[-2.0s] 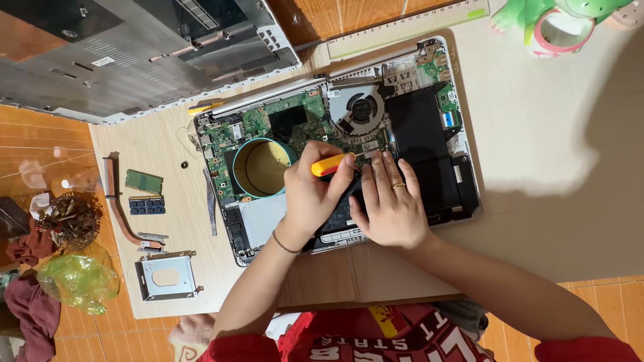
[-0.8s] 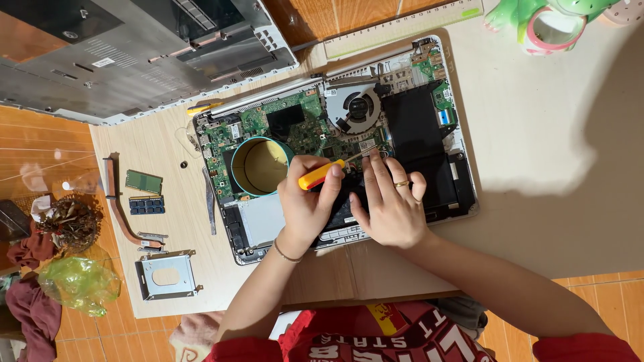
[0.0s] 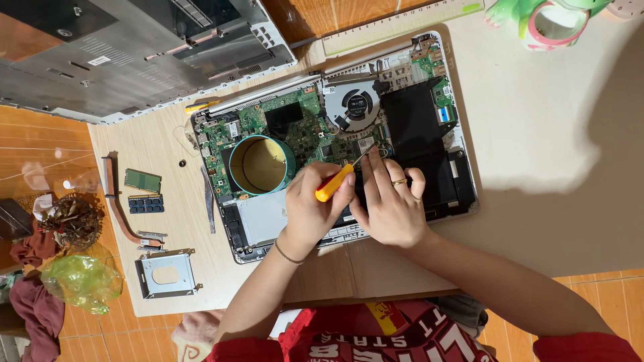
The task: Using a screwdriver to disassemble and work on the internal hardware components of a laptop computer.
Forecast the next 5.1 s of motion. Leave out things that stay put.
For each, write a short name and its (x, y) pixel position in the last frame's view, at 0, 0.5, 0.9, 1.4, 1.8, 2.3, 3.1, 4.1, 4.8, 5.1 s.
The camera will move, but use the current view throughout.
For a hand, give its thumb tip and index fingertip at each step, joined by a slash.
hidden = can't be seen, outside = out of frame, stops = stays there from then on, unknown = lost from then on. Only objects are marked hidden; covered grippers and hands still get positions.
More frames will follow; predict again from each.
left hand: (354, 176)/(335, 171) (356, 177)/(338, 173) (361, 181)/(341, 176) (360, 182)/(340, 177) (344, 171)/(327, 167) (347, 168)/(330, 166) (356, 175)/(339, 171) (410, 165)/(410, 157) (414, 142)/(416, 116) (395, 143)/(413, 116)
right hand: (354, 194)/(366, 158) (352, 195)/(366, 160) (353, 198)/(367, 160) (352, 198)/(369, 157) (353, 193)/(369, 159) (353, 193)/(369, 158) (355, 196)/(368, 160) (359, 196)/(363, 179) (356, 195)/(361, 169) (357, 193)/(366, 171)

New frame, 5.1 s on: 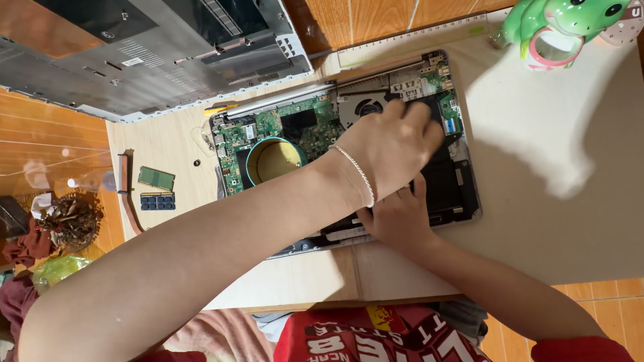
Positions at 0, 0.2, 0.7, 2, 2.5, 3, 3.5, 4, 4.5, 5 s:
left hand: (401, 153)/(418, 129) (413, 152)/(415, 132) (415, 165)/(447, 143) (396, 163)/(424, 146) (401, 167)/(408, 155) (398, 164)/(405, 149) (381, 148)/(380, 148) (384, 150)/(386, 145) (350, 178)/(349, 166) (250, 235)/(248, 223)
right hand: (359, 200)/(370, 180) (360, 201)/(366, 180) (361, 201)/(363, 184) (360, 201)/(367, 177) (361, 204)/(366, 180) (359, 201)/(366, 180) (363, 194)/(379, 188) (362, 197)/(380, 189) (362, 198)/(378, 176) (376, 173)/(376, 155)

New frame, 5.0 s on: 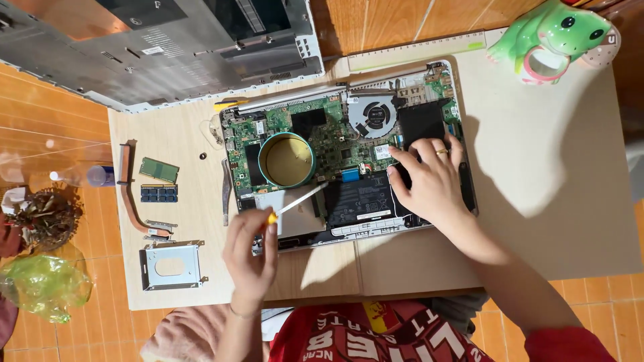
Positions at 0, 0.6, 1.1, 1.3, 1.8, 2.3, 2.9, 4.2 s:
yellow and red screwdriver: (287, 208) (281, 259) (280, 249) (278, 260) (271, 249) (337, 257) (398, 153) (377, 271)
opened laptop: (349, 159) (349, 159) (351, 155) (352, 170) (350, 172) (344, 166) stops
left hand: (270, 224)/(270, 212) (269, 241)/(257, 221) (270, 236)/(263, 220) (269, 246)/(264, 230) (261, 243)/(253, 220) (323, 233)/(329, 211) (386, 129)/(391, 99) (384, 246)/(395, 220)
right hand: (391, 169)/(391, 151) (442, 171)/(475, 135) (435, 193)/(461, 158) (430, 212)/(460, 175) (418, 250)/(470, 197) (436, 226)/(468, 162) (458, 106)/(455, 95) (443, 114)/(451, 121)

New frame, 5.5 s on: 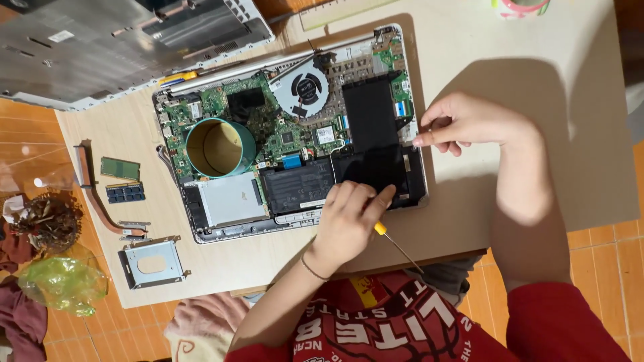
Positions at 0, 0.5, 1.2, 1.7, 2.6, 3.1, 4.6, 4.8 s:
yellow and red screwdriver: (387, 237) (398, 221) (399, 224) (361, 263) (357, 275) (358, 275) (353, 277) (310, 285)
left hand: (384, 208)/(390, 188) (407, 203)/(397, 167) (405, 201)/(410, 171) (365, 224)/(366, 201) (340, 244)/(347, 218) (342, 244)/(346, 218) (339, 247)/(347, 226) (309, 255)/(316, 242)
right hand: (417, 141)/(430, 147) (418, 152)/(431, 153) (420, 143)/(434, 152) (411, 157)/(437, 151) (366, 240)/(380, 203) (365, 239)/(380, 202) (361, 235)/(355, 202) (367, 249)/(365, 204)

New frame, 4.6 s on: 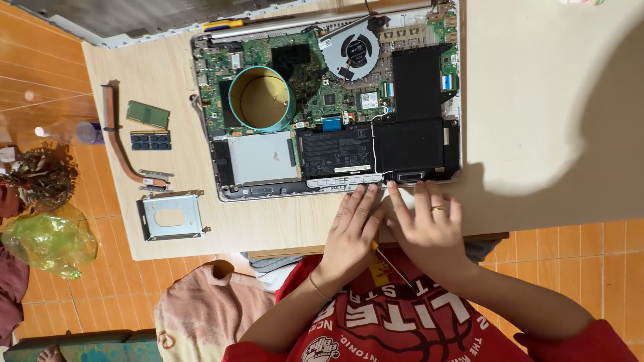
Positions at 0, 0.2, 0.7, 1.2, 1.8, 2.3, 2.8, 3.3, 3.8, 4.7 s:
yellow and red screwdriver: (382, 254) (341, 258) (282, 160) (274, 153) (354, 145) (403, 148) (338, 119) (373, 129) (385, 134) (384, 128)
round teal tin: (262, 99) (262, 99) (262, 99) (268, 99) (366, 80) (432, 76) (444, 67) (443, 73) (433, 77) (427, 81)
left hand: (369, 224)/(380, 203) (341, 228)/(353, 214) (276, 146)/(270, 126) (272, 133)/(267, 125) (354, 125)/(355, 114) (392, 125)/(410, 108) (358, 125)/(336, 77) (371, 152)/(350, 141) (389, 142)/(368, 141) (386, 138)/(367, 136)
right hand: (392, 214)/(394, 179) (401, 227)/(408, 180) (514, 40)/(511, 34) (472, 50)/(471, 54) (477, 51)/(476, 55) (425, 116)/(451, 26) (426, 98)/(483, 25) (421, 98)/(485, 45) (417, 99)/(472, 53) (416, 107)/(463, 55)

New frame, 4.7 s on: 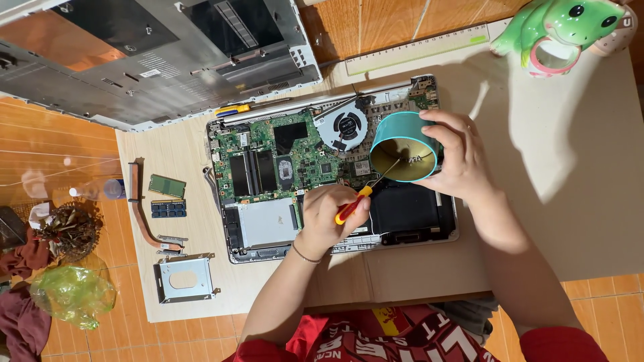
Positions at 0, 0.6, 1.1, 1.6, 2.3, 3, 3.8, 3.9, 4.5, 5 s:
yellow and red screwdriver: (366, 190) (365, 192) (351, 193) (365, 195) (382, 176) (387, 135) (390, 137) (393, 137) (396, 140) (400, 145)
round teal tin: (404, 147) (405, 147) (438, 115) (471, 83) (480, 77) stops
tiny screw: hidden hidden (410, 161) (430, 177) (443, 160) (437, 115) (435, 114) (437, 114) stops
left hand: (369, 199)/(351, 197) (368, 200)/(348, 199) (342, 199)/(326, 198) (352, 195)/(341, 194) (371, 177)/(360, 176) (380, 137)/(367, 137) (386, 141)/(372, 140) (389, 142)/(374, 141) (393, 148)/(379, 144) (400, 154)/(385, 151)
right hand: (398, 167)/(428, 129) (399, 168)/(427, 128) (419, 149)/(463, 98) (447, 114)/(500, 74) (459, 135)/(456, 128) (447, 119)/(439, 121) (442, 115)/(438, 125) (442, 115)/(438, 123) (436, 118)/(437, 122) (437, 120)/(436, 123)

